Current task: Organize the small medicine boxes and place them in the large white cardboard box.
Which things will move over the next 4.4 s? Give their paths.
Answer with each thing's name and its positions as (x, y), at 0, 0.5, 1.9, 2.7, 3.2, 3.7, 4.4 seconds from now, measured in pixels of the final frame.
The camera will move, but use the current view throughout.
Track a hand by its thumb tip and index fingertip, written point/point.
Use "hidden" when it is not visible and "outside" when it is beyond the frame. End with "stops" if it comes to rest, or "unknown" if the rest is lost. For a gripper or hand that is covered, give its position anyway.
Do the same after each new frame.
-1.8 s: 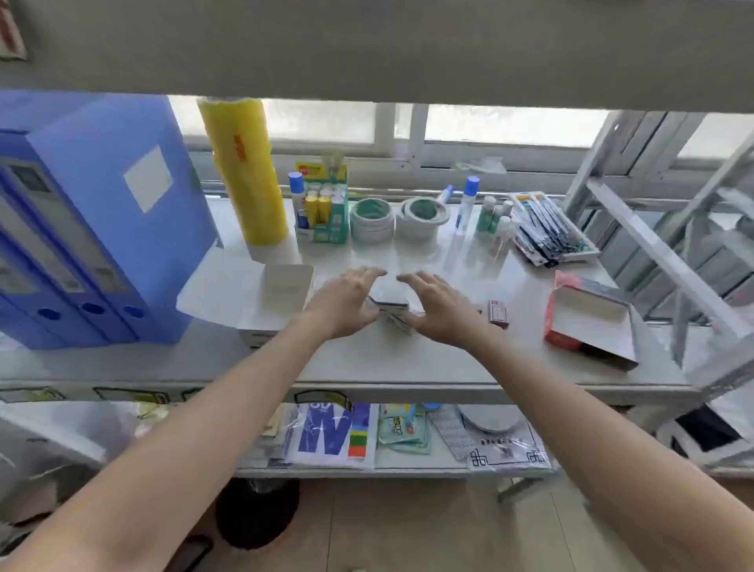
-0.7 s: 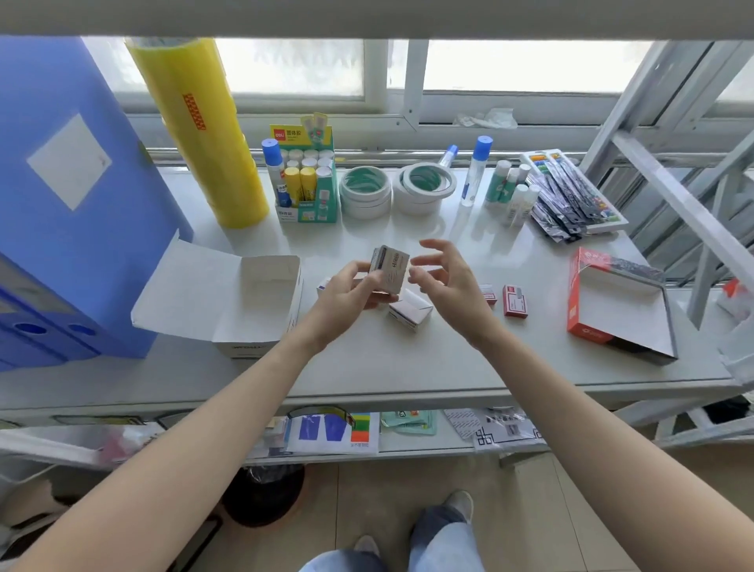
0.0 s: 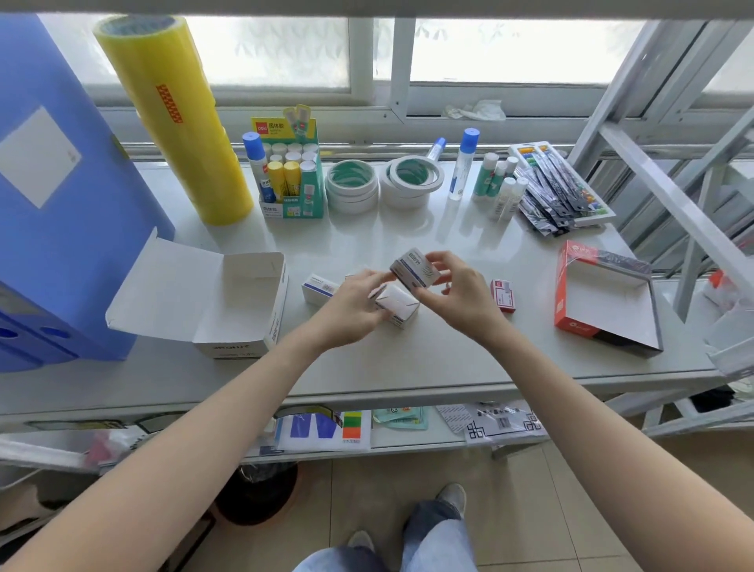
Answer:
small white medicine box: (413, 269) (438, 274) (384, 272) (345, 257) (337, 257) (288, 289) (288, 289)
small white medicine box: (398, 302) (404, 296) (364, 281) (325, 269) (317, 268) (275, 300) hidden
large white cardboard box with lid: (240, 304) (240, 304) (240, 304) (286, 287) (312, 296) (317, 295) (318, 295)
left hand: (392, 308)/(399, 272) (417, 313)/(408, 275) (351, 288)/(352, 250) (300, 312)/(326, 289) (294, 299)/(299, 283) (282, 307)/(279, 286) (280, 311)/(262, 283)
right hand: (414, 287)/(422, 257) (437, 293)/(443, 268) (370, 297)/(380, 269) (331, 282)/(346, 262) (323, 281)/(332, 256) (285, 309)/(284, 279) (293, 314)/(304, 265)

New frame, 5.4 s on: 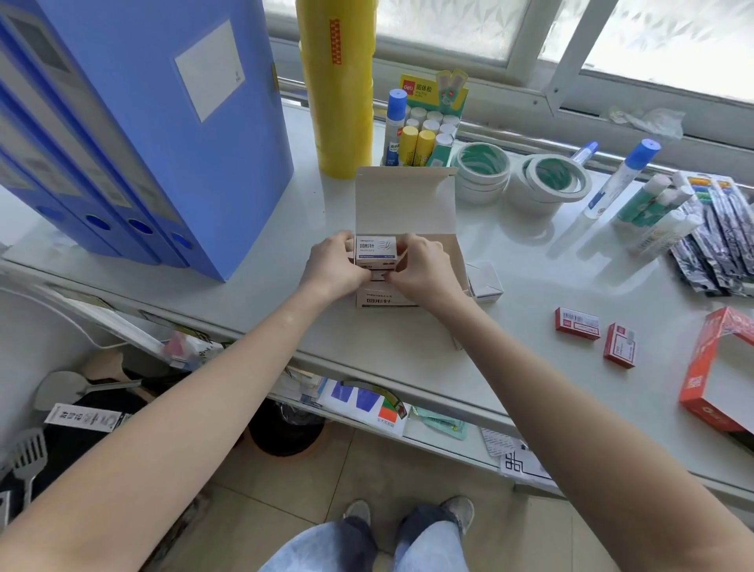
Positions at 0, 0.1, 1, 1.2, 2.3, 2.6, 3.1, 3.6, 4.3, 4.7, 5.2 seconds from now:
small white medicine box: (456, 339) (456, 339) (513, 340) (553, 318) (613, 282) (588, 275) (565, 278) (583, 270) (557, 273) (513, 263) (462, 236)
small white medicine box: (484, 281) (484, 281) (484, 281) (487, 274) (500, 237) (493, 253) (492, 270) (503, 280) (521, 286) (485, 278) (442, 255)
left hand: (367, 276)/(364, 251) (374, 274)/(359, 238) (475, 319)/(491, 306) (502, 309)/(508, 289) (490, 224)/(502, 219) (495, 230)/(506, 241) (499, 242)/(522, 261) (510, 252)/(531, 272) (539, 253)/(559, 268) (494, 240)/(512, 258) (448, 216)/(471, 232)
right hand: (395, 272)/(393, 254) (395, 269)/(391, 254) (508, 283)/(502, 290) (495, 309)/(498, 288) (551, 290)/(561, 252) (536, 286)/(541, 244) (521, 289)/(520, 243) (515, 259)/(538, 227) (539, 232)/(553, 259) (486, 290)/(494, 236) (441, 266)/(455, 239)

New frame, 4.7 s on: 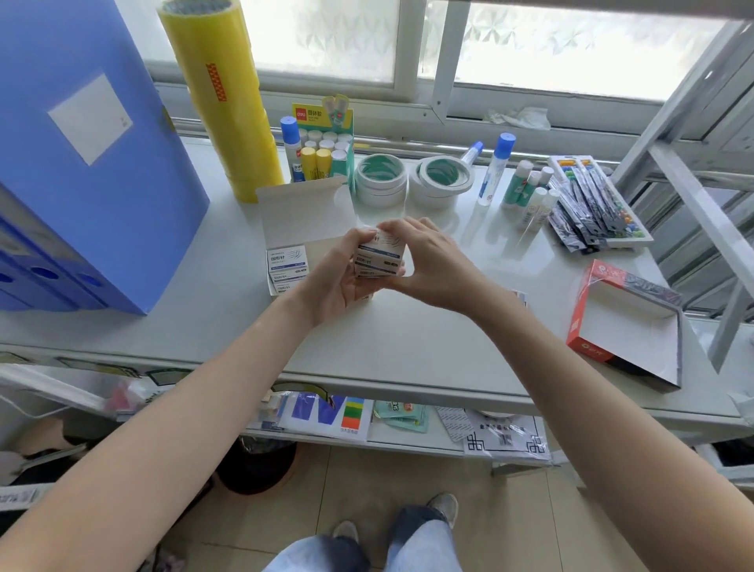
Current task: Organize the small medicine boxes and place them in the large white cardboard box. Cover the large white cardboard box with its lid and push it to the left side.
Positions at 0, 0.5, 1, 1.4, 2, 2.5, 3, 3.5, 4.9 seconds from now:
small white medicine box: (383, 245) (343, 232) (328, 251) (325, 255) (324, 253) (323, 253) (316, 251) (325, 252) hidden
small white medicine box: (376, 265) (334, 252) (326, 269) (326, 272) (322, 271) (322, 273) (323, 272) (323, 272) hidden
left hand: (376, 232)/(397, 245) (333, 217)/(356, 228) (293, 278)/(257, 241) (300, 291)/(284, 263) (293, 287)/(280, 265) (304, 280)/(287, 259) (303, 279)/(283, 248) (278, 269)/(280, 239) (327, 302)/(301, 252)
right hand: (377, 275)/(378, 229) (339, 262)/(348, 237) (341, 269)/(343, 252) (340, 269)/(332, 244) (342, 265)/(334, 233) (344, 263)/(335, 251) (325, 249)/(323, 248) (380, 245)/(371, 243) (328, 298)/(331, 250)

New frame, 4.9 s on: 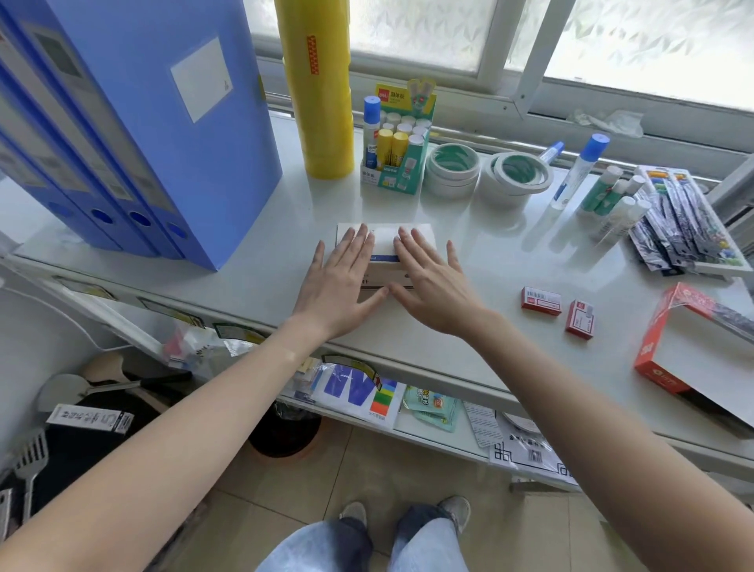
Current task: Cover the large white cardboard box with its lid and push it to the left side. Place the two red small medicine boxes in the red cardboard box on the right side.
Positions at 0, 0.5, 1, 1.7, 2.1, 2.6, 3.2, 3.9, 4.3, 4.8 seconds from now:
large white cardboard box with lid: (384, 254) (385, 255) (342, 236) (314, 230) (300, 227) stops
small red medicine box: (542, 301) (542, 301) (542, 301) (542, 301) (542, 301) (541, 300) (551, 296) (579, 280) (609, 290) (697, 323)
small red medicine box: (580, 318) (580, 318) (580, 318) (580, 318) (580, 318) (582, 316) (596, 304) (647, 284) (673, 295) (748, 339)
left hand: (389, 284)/(370, 231) (370, 256)/(331, 240) (318, 227)/(315, 219) (298, 225)/(258, 189) (426, 239)/(417, 196) (539, 308)/(536, 274) (556, 304)/(555, 281) (580, 273)/(584, 268) (612, 278)/(603, 272) (698, 317)/(685, 308)
right hand: (390, 280)/(399, 234) (425, 244)/(442, 235) (368, 232)/(371, 233) (336, 225)/(357, 217) (458, 245)/(471, 226) (584, 328)/(594, 292) (578, 316)/(595, 290) (612, 293)/(641, 267) (672, 297)/(690, 288) (698, 350)/(720, 317)

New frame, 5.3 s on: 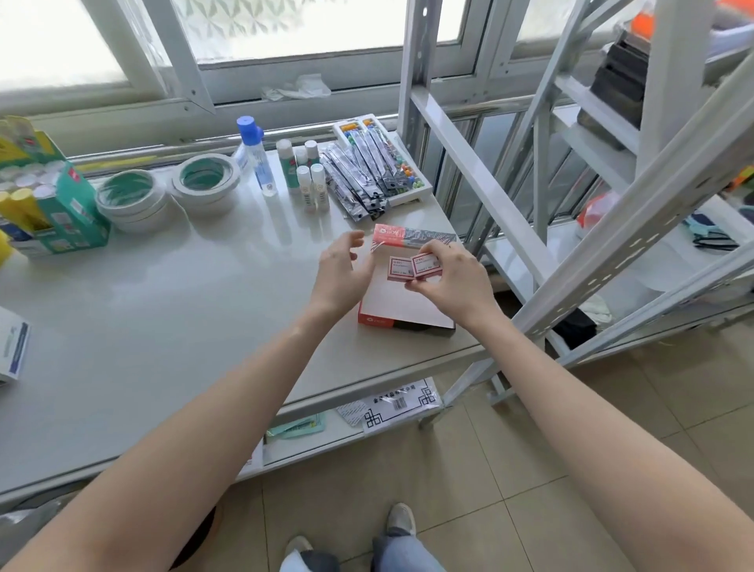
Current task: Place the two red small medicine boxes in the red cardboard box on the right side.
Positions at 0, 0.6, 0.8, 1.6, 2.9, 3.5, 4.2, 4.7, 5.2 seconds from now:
small red medicine box: (401, 268) (330, 278) (299, 286) (295, 290) (296, 287) (298, 284) (265, 286) (115, 316) (80, 330)
small red medicine box: (426, 264) (348, 273) (316, 279) (329, 280) (327, 280) (327, 278) (297, 284) (143, 311) (100, 327)
open red cardboard box: (408, 281) (361, 298) (347, 301) (336, 303) (335, 301) (333, 300) (307, 296) (180, 319) (157, 329)
left hand: (374, 252)/(364, 232) (324, 304)/(326, 271) (301, 313)/(306, 279) (297, 307)/(276, 257) (294, 304)/(276, 259) (321, 288)/(271, 262) (276, 306)/(238, 282) (119, 342)/(78, 313) (85, 366)/(54, 324)
right hand: (404, 281)/(419, 255) (344, 285)/(349, 263) (313, 291)/(326, 264) (318, 282)/(343, 255) (331, 279)/(332, 268) (332, 282)/(353, 261) (333, 293)/(324, 289) (193, 319)/(181, 307) (157, 336)/(151, 314)

